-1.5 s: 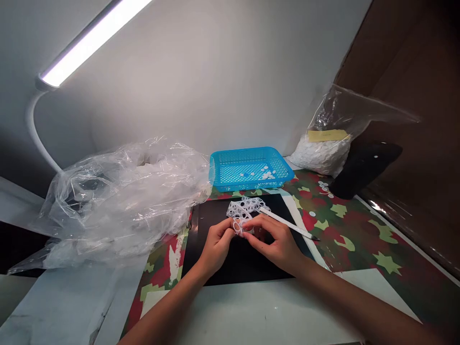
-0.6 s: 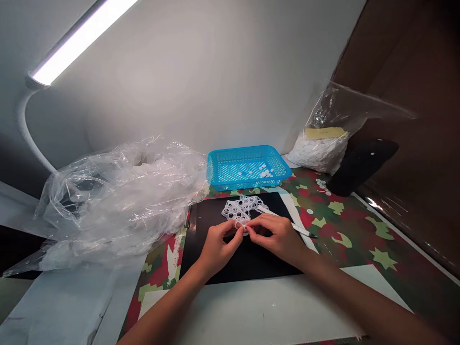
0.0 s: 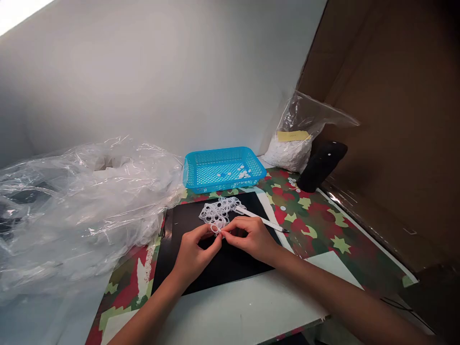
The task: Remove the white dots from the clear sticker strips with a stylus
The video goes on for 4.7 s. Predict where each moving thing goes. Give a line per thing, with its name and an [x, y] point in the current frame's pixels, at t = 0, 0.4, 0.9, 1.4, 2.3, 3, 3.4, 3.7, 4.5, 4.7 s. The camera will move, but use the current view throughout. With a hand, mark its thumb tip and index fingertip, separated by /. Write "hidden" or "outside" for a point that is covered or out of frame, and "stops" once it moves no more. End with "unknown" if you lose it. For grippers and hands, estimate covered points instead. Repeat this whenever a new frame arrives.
left hand: [222, 237]/[221, 237] [219, 235]/[220, 238] [221, 235]/[219, 238] [219, 233]/[220, 236] [220, 233]/[219, 237] [221, 229]/[219, 228] [222, 232]/[220, 226] [223, 231]/[215, 226] [214, 225]/[203, 214] [215, 227]/[203, 210]
right hand: [224, 234]/[220, 236] [224, 235]/[220, 237] [224, 235]/[220, 237] [227, 229]/[227, 231] [228, 229]/[228, 231] [226, 237]/[220, 234] [226, 230]/[222, 228] [230, 223]/[229, 226] [238, 180]/[233, 175] [230, 212]/[226, 213]

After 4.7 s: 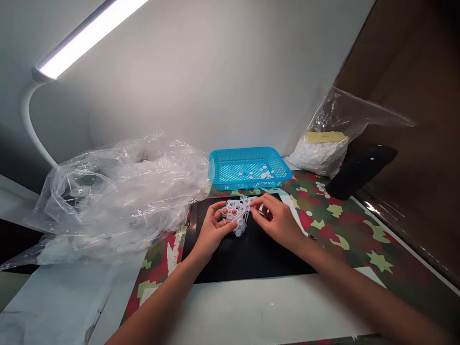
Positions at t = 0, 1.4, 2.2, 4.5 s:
left hand: [239, 222]/[226, 205] [244, 228]/[232, 207] [238, 220]/[225, 203] [225, 210]/[216, 204]
right hand: [254, 209]/[250, 210] [246, 230]/[244, 233] [254, 221]/[256, 222] [263, 201]/[266, 208]

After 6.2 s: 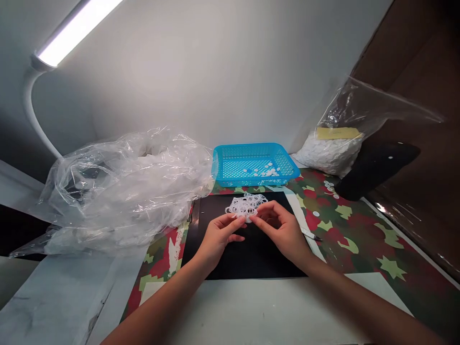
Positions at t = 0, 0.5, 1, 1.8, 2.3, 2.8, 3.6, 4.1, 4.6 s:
left hand: [245, 218]/[246, 219] [247, 220]/[248, 223] [245, 218]/[242, 219] [244, 216]/[242, 220] [245, 217]/[244, 219] [247, 218]/[242, 220] [249, 223]/[241, 214] [252, 230]/[244, 219] [246, 226]/[241, 217]
right hand: [254, 217]/[255, 217] [249, 224]/[245, 221] [254, 221]/[249, 220] [256, 219]/[258, 216] [256, 218]/[255, 214] [255, 226]/[247, 221] [255, 224]/[247, 225] [255, 227]/[253, 230] [270, 202]/[268, 208]

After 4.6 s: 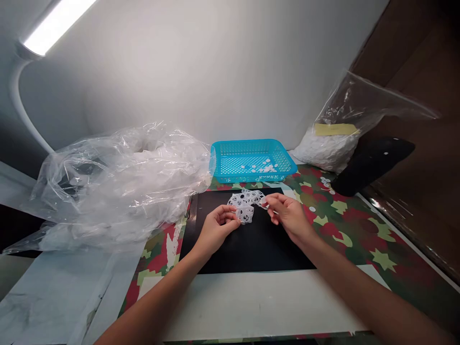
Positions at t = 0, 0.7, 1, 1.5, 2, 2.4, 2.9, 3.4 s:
white perforated sticker strip: [244, 204] [241, 208] [245, 208] [251, 212] [252, 212] [252, 213] [250, 217] [243, 216]
left hand: [243, 221]/[238, 212] [235, 218]/[238, 213] [238, 215]/[239, 221] [244, 216]/[243, 226] [249, 222]/[248, 229] [245, 217]/[242, 227] [225, 205]/[225, 211] [216, 203]/[212, 214]
right hand: [267, 197]/[265, 204] [243, 204]/[238, 198] [244, 221]/[247, 224] [250, 226]/[254, 218] [249, 225]/[258, 238] [251, 222]/[250, 234] [273, 174]/[272, 186] [250, 221]/[250, 217]

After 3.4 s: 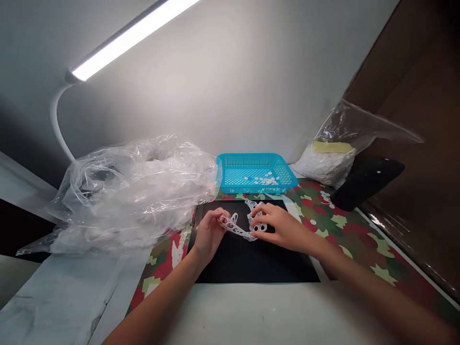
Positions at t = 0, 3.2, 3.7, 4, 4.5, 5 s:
white perforated sticker strip: [248, 226] hidden hidden hidden [436, 242] [436, 242]
white stylus: [291, 238] [291, 238] [291, 238] [291, 238] [291, 238] [294, 256]
clear strip with white dots: hidden [128, 142] hidden hidden [277, 187] [252, 281]
left hand: [223, 212]/[219, 222] [116, 88]/[111, 84] unknown

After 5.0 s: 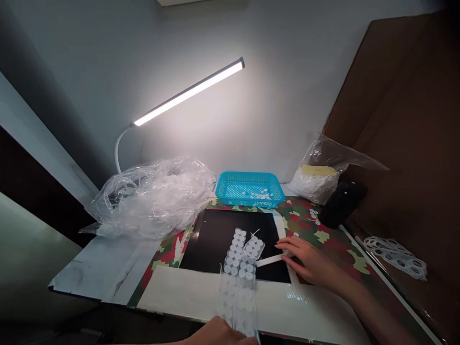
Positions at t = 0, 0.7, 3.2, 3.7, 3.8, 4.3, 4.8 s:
white stylus: [272, 259] [299, 263] [315, 239] [299, 232] [278, 223] [252, 211] [250, 221]
clear strip with white dots: [239, 283] [268, 275] [253, 273] [251, 260] [251, 247] [262, 256] [263, 257]
left hand: outside [292, 165]/[275, 188] unknown
right hand: [285, 257]/[274, 249] [307, 265]/[305, 269] [300, 234]/[297, 230] [286, 229]/[281, 225] [270, 225]/[266, 221] [247, 220]/[243, 220] [249, 227]/[241, 223]

